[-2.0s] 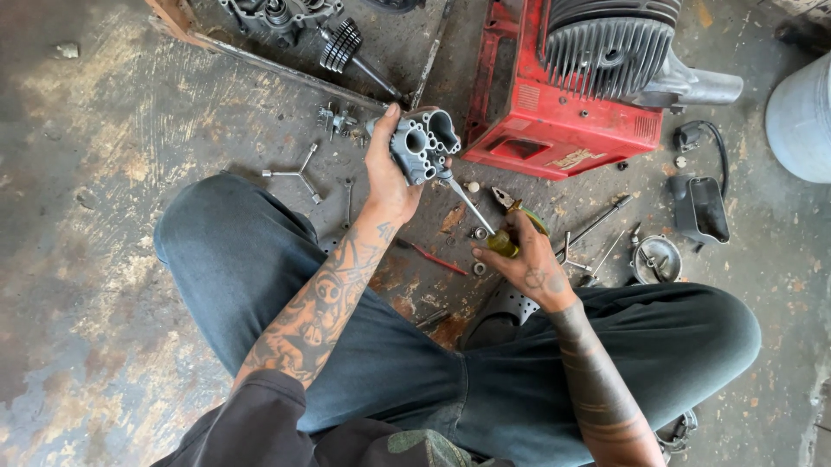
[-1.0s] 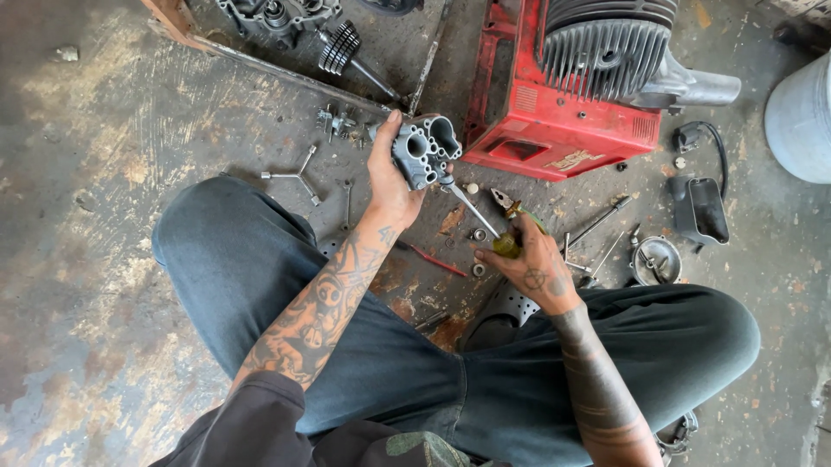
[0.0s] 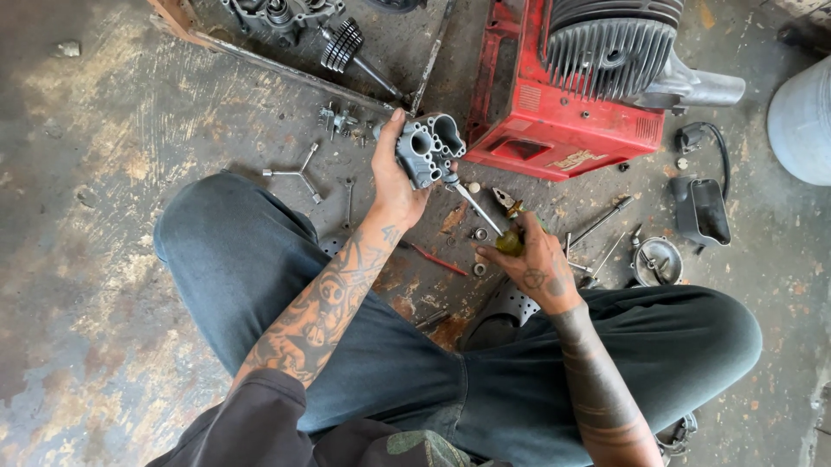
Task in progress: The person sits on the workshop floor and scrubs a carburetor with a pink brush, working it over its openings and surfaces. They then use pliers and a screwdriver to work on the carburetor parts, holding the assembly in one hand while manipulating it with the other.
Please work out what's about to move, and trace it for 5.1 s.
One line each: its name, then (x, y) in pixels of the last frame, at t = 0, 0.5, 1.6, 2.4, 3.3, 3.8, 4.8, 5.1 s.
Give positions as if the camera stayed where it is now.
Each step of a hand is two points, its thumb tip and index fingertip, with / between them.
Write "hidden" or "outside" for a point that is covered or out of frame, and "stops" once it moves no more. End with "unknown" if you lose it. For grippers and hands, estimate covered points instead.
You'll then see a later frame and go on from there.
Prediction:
grey carburetor body: (428, 149) (430, 150) (427, 148) (430, 160) (458, 184) (462, 189) stops
yellow-handled flathead screwdriver: (500, 233) (502, 234) (502, 233) (531, 226) (521, 229) (521, 228) (511, 225) (514, 226)
small carburetor plunger valve: (452, 179) (453, 181) (453, 179) (463, 193) (482, 213) stops
left hand: (395, 109)/(432, 112) (396, 113)/(433, 116) (391, 108)/(430, 119) (395, 124)/(436, 137) (433, 150)/(448, 159) (439, 159)/(459, 160) (440, 160)/(457, 171) (438, 158)/(454, 170)
right hand: (481, 253)/(514, 233) (484, 251)/(515, 230) (484, 249)/(511, 227) (496, 233)/(509, 218) (486, 228)/(494, 217) stops

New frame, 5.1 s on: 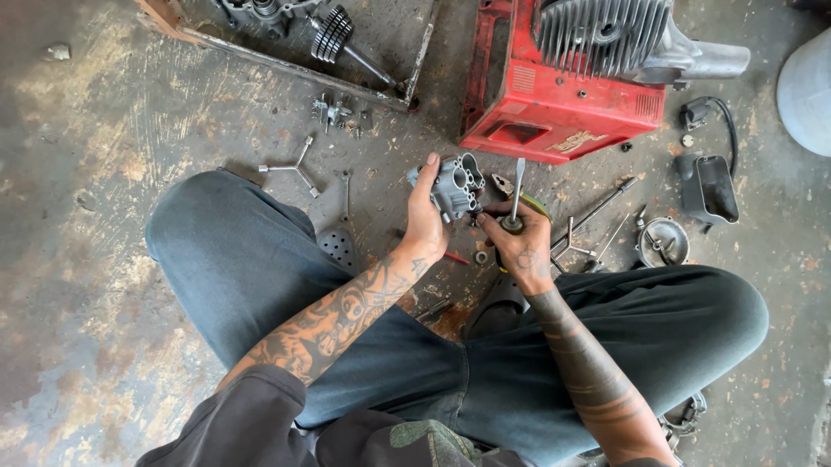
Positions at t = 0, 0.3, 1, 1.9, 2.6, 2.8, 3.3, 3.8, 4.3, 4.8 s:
grey carburetor body: (454, 187) (456, 187) (453, 187) (455, 185) (452, 180) (454, 181) (445, 168) (411, 142) (405, 153) (423, 200)
yellow-handled flathead screwdriver: (513, 218) (510, 218) (506, 218) (505, 216) (505, 215) (505, 216) (509, 219) (529, 200) (520, 206) (509, 213)
small carburetor plunger valve: (478, 211) (476, 214) (476, 211) (477, 209) (478, 207) (479, 207) (481, 206) (501, 184) (495, 194) (493, 207)
left hand: (432, 152)/(450, 164) (434, 156)/(453, 168) (429, 154)/(444, 164) (424, 153)/(445, 164) (417, 148)/(449, 158) (418, 152)/(447, 157) (409, 134)/(447, 141) (382, 116)/(397, 125) (385, 124)/(388, 144) (415, 178)/(404, 192)
right hand: (483, 220)/(488, 214) (479, 219)/(490, 214) (478, 220)/(484, 212) (476, 218)/(488, 211) (469, 218)/(482, 204) (472, 216)/(484, 205) (475, 220)/(488, 211) (500, 198)/(513, 191) (494, 206)/(506, 200) (485, 216)/(496, 210)

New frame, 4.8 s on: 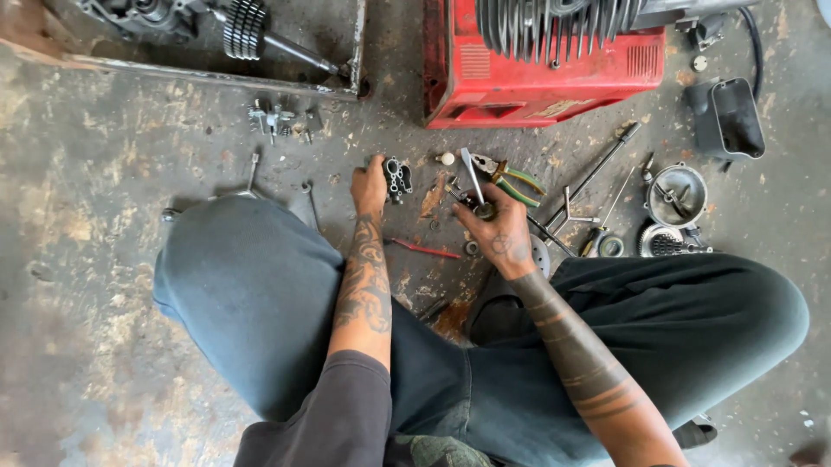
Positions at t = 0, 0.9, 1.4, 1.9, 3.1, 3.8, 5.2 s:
grey carburetor body: (395, 179) (394, 182) (385, 182) (371, 184) stops
yellow-handled flathead screwdriver: (482, 202) (470, 191) (474, 199) (478, 231) (492, 236) (491, 225) (496, 222)
small carburetor plunger valve: (462, 197) (451, 188) (445, 195) (446, 230) (442, 224) stops
left hand: (381, 157)/(374, 171) (377, 162)/(369, 168) (414, 162)/(420, 162) (447, 248)/(450, 217) (442, 232)/(442, 219) (445, 231)/(443, 210) (442, 228)/(443, 212)
right hand: (454, 211)/(468, 199) (446, 198)/(461, 193) (448, 214)/(459, 195) (453, 247)/(460, 220) (451, 237)/(456, 221) (450, 225)/(452, 211) (454, 221)/(459, 212)

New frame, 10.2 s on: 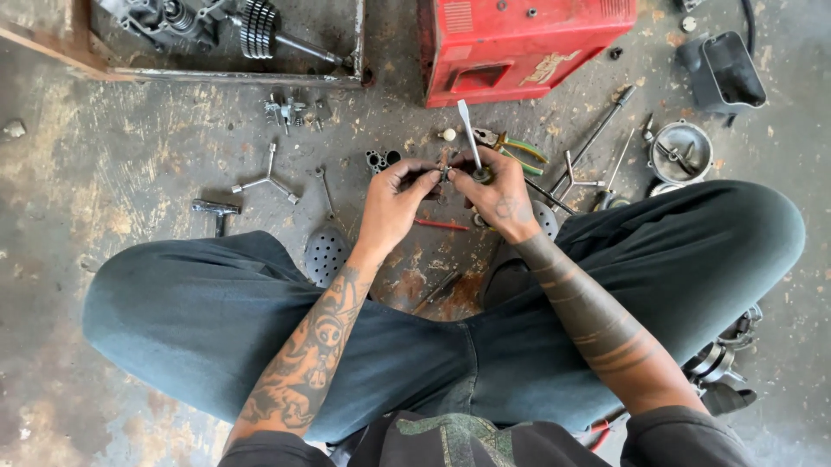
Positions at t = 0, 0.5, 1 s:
yellow-handled flathead screwdriver: (479, 167) (476, 158) (434, 183)
small carburetor plunger valve: (443, 171) (368, 156) (344, 158)
left hand: (437, 177)/(437, 168) (373, 149)/(376, 150) (350, 152)/(347, 153)
right hand: (454, 175)/(455, 165) (460, 170)/(465, 168) (437, 193)/(439, 190)

